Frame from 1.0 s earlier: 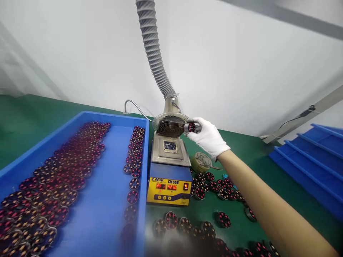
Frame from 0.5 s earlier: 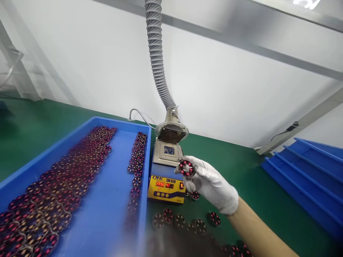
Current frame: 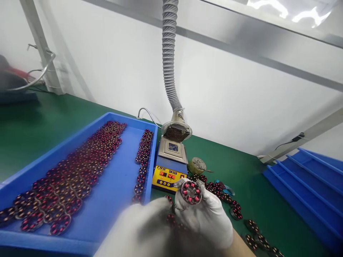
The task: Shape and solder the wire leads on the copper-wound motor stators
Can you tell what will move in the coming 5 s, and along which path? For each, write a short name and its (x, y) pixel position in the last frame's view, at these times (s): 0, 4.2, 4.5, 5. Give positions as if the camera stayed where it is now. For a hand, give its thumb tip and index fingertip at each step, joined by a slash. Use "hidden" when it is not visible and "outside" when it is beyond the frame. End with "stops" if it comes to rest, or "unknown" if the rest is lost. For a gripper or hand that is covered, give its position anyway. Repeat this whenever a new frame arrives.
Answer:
gold copper-wound motor stator: hidden hidden (215, 196) (209, 233)
right hand: (200, 184)/(183, 185) (222, 197)/(217, 193) (215, 200)/(215, 200) (205, 241)/(215, 223)

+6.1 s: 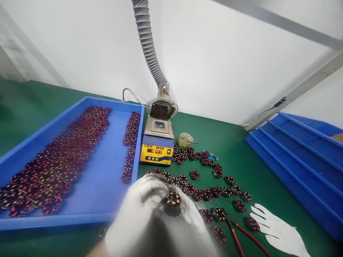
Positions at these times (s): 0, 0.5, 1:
left hand: (161, 189)/(166, 194) (178, 201)/(179, 198) (168, 188)/(169, 190)
right hand: (185, 206)/(173, 186) (180, 197)/(172, 186) (183, 196)/(170, 184)

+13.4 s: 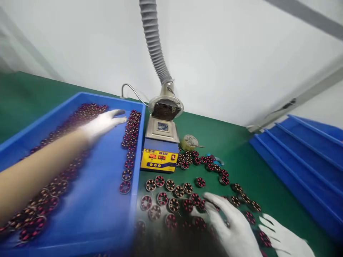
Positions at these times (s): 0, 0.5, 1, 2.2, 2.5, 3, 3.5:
red copper-wound motor stator: hidden hidden (187, 168) (192, 207) (197, 238) (188, 242) (185, 235)
left hand: (128, 118)/(126, 112) outside (122, 228)/(128, 221) (185, 253)/(195, 238) (184, 245)/(196, 235) (176, 249)/(187, 222) (184, 241)/(188, 227)
right hand: (207, 208)/(204, 197) (237, 229)/(232, 215) (186, 170)/(185, 167) (254, 246)/(235, 233) (190, 251)/(186, 213) (205, 246)/(182, 229) (199, 247)/(179, 216)

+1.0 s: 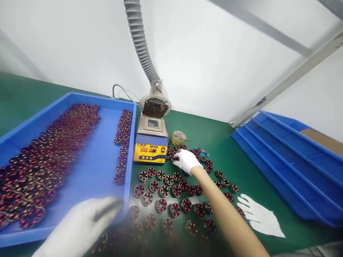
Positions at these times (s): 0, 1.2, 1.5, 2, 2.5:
red copper-wound motor stator: (176, 158) (176, 182) (176, 197) (170, 201) (168, 197)
left hand: (118, 206)/(123, 203) (166, 204)/(174, 196) (166, 201)/(175, 193) (162, 209)/(169, 188) (167, 201)/(169, 190)
right hand: (175, 160)/(174, 158) (212, 193)/(202, 190) (171, 205)/(170, 183) (181, 200)/(166, 193) (177, 202)/(164, 187)

